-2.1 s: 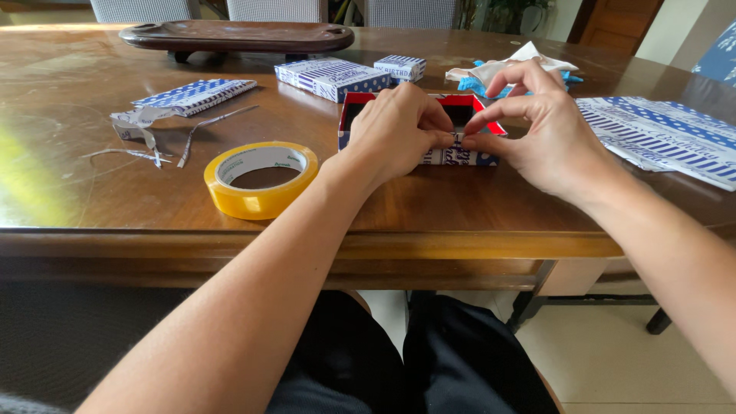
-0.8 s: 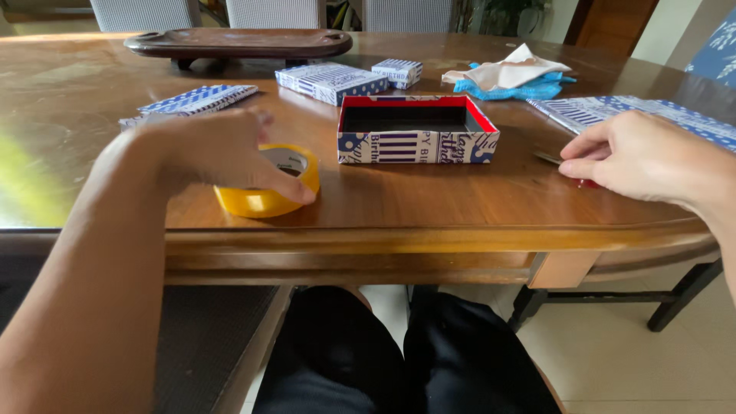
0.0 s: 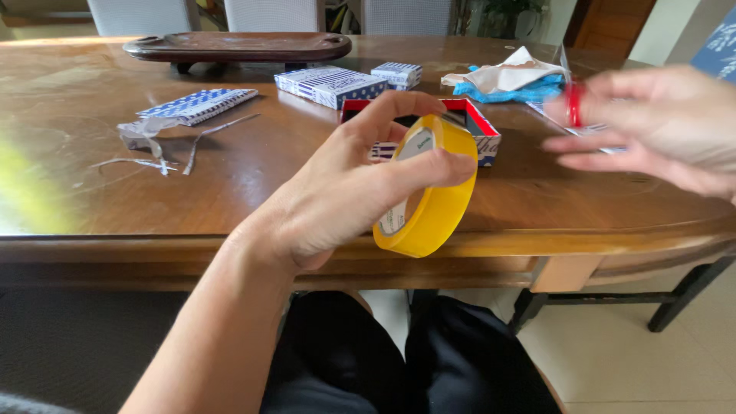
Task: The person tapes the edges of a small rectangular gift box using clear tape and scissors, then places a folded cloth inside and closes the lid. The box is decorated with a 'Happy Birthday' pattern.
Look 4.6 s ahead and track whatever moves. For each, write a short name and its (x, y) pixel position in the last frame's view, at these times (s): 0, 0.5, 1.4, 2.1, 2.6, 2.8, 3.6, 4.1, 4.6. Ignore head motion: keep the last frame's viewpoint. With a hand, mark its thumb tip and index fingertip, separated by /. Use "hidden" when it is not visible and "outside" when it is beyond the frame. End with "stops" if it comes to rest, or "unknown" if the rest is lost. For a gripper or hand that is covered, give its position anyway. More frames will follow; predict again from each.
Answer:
open Happy Birthday gift box: (443, 118) (443, 118) (443, 118) (443, 118) (443, 118) (443, 118) (420, 137) stops
yellowish roll of clear tape: (425, 186) (449, 192) (419, 214) (357, 191) (243, 190) stops
small red-handled scissors: (573, 99) (508, 49) (529, 123) (503, 135) (547, 166) stops
left hand: (454, 171)/(440, 115) (500, 205)/(440, 120) (464, 187)/(468, 70) (409, 195)/(427, 49) (387, 148)/(386, 32) (410, 144)/(423, 26) (404, 138)/(409, 134) stops
right hand: (566, 110)/(558, 120) (501, 76)/(496, 46) (538, 139)/(546, 168) (520, 147)/(514, 164) (557, 153)/(559, 149) (488, 70)/(475, 85) (440, 124)/(442, 119) (432, 135)/(441, 127) (427, 142)/(446, 113)

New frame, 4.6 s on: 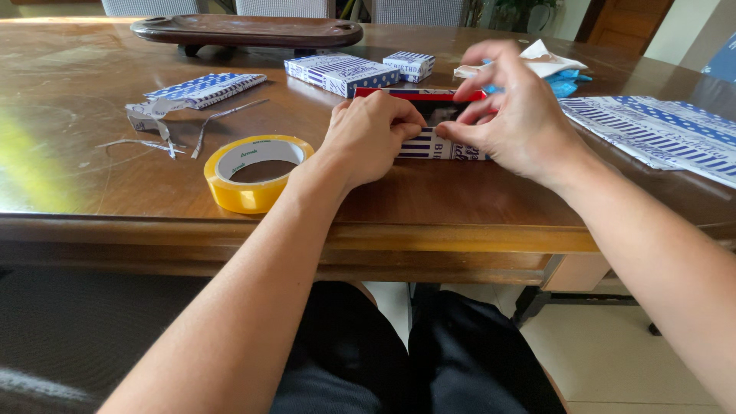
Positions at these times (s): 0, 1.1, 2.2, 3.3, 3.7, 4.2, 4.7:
right hand: (439, 130)/(460, 101) (460, 128)/(447, 118) (443, 130)/(411, 120) (457, 59)/(436, 39) (455, 120)/(439, 86) (444, 134)/(448, 67) (432, 137)/(459, 77)

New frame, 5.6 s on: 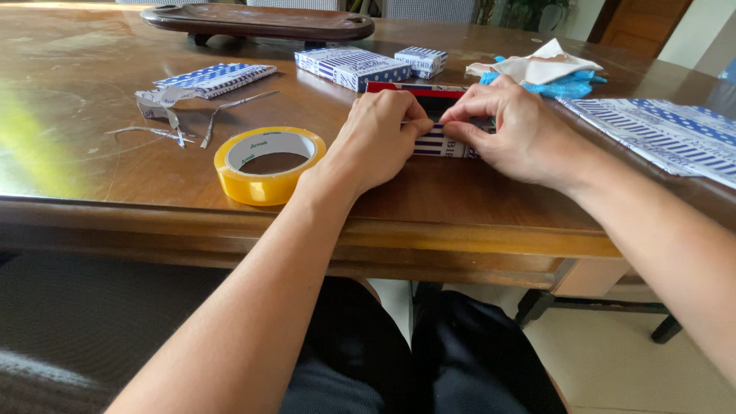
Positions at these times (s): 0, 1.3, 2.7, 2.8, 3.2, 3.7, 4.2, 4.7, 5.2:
open Happy Birthday gift box: (438, 121) (521, 124) stops
yellowish roll of clear tape: (270, 164) (249, 170) (469, 148) (463, 153) (501, 171) (483, 182) (469, 194) (427, 182) (251, 167)
small red-handled scissors: hidden (564, 145) (542, 34) (533, 39) (565, 14) (557, 13) (542, 111) (527, 121) (568, 161)
left hand: (422, 122)/(420, 120) (309, 197)/(266, 132) (511, 133)/(494, 76) (512, 143)/(495, 85) (541, 165)/(469, 101) (519, 153)/(490, 57) (501, 171)/(507, 67) (469, 181)/(478, 39) (387, 134)/(392, 35)
right hand: (444, 134)/(443, 126) (564, 161)/(580, 159) (529, 65)/(521, 35) (517, 75)/(510, 42) (537, 47)/(533, 20) (542, 40)/(537, 44) (542, 122)/(569, 153) (530, 139)/(538, 160) (575, 152)/(588, 158)

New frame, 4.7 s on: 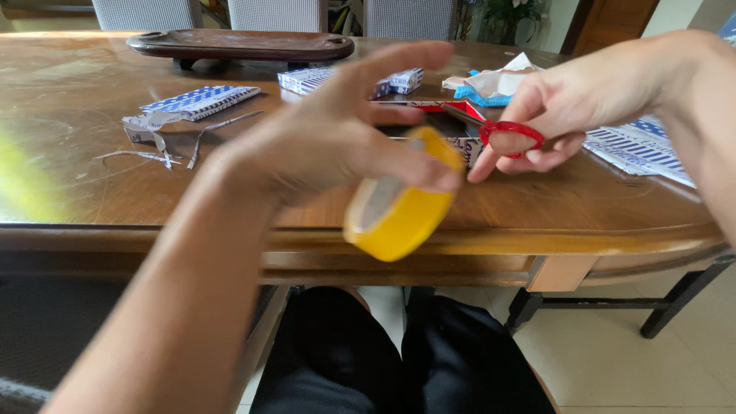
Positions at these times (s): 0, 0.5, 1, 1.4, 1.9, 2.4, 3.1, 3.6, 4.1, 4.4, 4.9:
open Happy Birthday gift box: (443, 124) (443, 124) (412, 135) (428, 134) (425, 138) (420, 140) (420, 139) (420, 136) (416, 136) (417, 138) (412, 141)
yellowish roll of clear tape: (404, 194) (235, 186) (228, 178) stops
small red-handled scissors: (498, 131) (544, 167) (522, 161) (550, 167) stops
strip of clear tape: hidden hidden (397, 109) (427, 87) (408, 114) (402, 134) (407, 130) (412, 129) (407, 131) (404, 132) hidden
left hand: (439, 192)/(444, 59) (365, 149)/(365, 56) (383, 155)/(393, 71) (393, 149)/(420, 62) (386, 152)/(378, 135) (389, 155)/(391, 137) (397, 149)/(393, 146) (399, 146)/(392, 145) (394, 136)/(390, 142) (392, 137)/(388, 142) (388, 142)/(392, 141)
right hand: (504, 148)/(513, 167) (551, 157)/(564, 163) (519, 135)/(526, 135) (446, 92)/(435, 104) (413, 113)/(413, 108) (416, 134)/(415, 126) (418, 135)/(422, 133) (423, 120)/(415, 89) (415, 141)/(435, 128) (430, 142)/(415, 137) (413, 149)/(409, 153)

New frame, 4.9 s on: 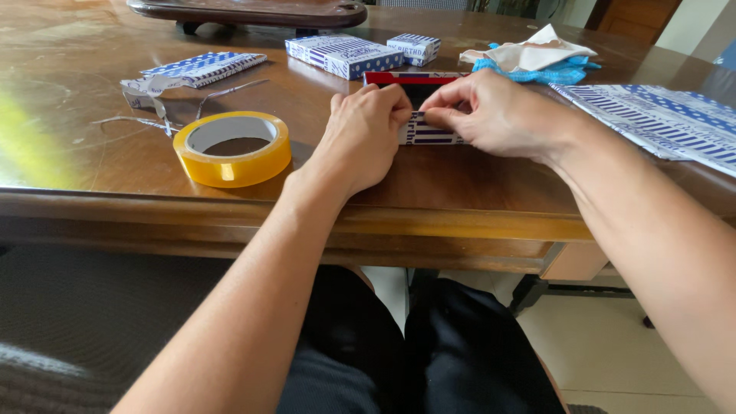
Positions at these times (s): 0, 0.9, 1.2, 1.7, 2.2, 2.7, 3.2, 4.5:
open Happy Birthday gift box: (427, 113) (434, 93) (431, 101) (483, 27) (486, 45) (485, 47) (462, 62) (463, 99)
left hand: (400, 113)/(404, 113) (417, 128)/(410, 112) (413, 129)/(394, 117) (382, 4)/(407, 8) (447, 16)/outside (414, 30)/(405, 11) (382, 9)/(435, 24) (394, 78)/(389, 76)
right hand: (427, 122)/(421, 127) (445, 116)/(439, 102) (446, 122)/(446, 108) (569, 4)/(515, 24) (576, 4)/(497, 34) outside outside (520, 56)/(498, 88)

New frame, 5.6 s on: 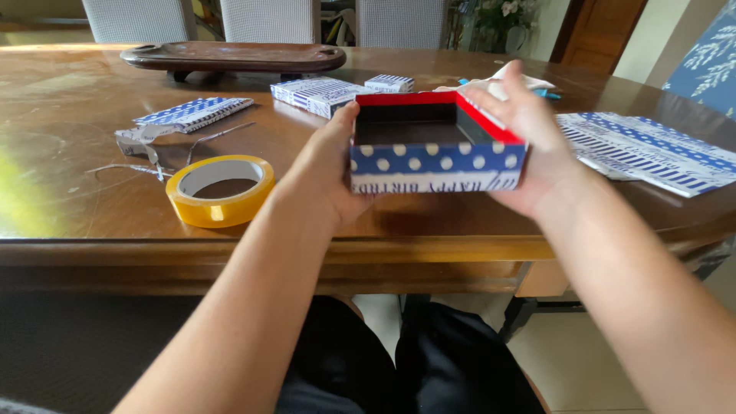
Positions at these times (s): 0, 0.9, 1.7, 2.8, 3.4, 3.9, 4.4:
open Happy Birthday gift box: (431, 144) (415, 151) (413, 153) (419, 186) stops
white and blue cloth bundle: (512, 84) (512, 84) (475, 84) outside (397, 154) (420, 182) (419, 152)
left hand: (348, 108)/(382, 120) (340, 113)/(371, 121) (356, 101)/(374, 119) outside (366, 135)/(355, 136) (436, 150)/(419, 148) (427, 164)/(422, 137)
right hand: (518, 62)/(460, 92) (490, 71)/(434, 90) (479, 104)/(479, 75) outside (431, 164)/(402, 142) (454, 153)/(427, 152) (484, 102)/(491, 84)

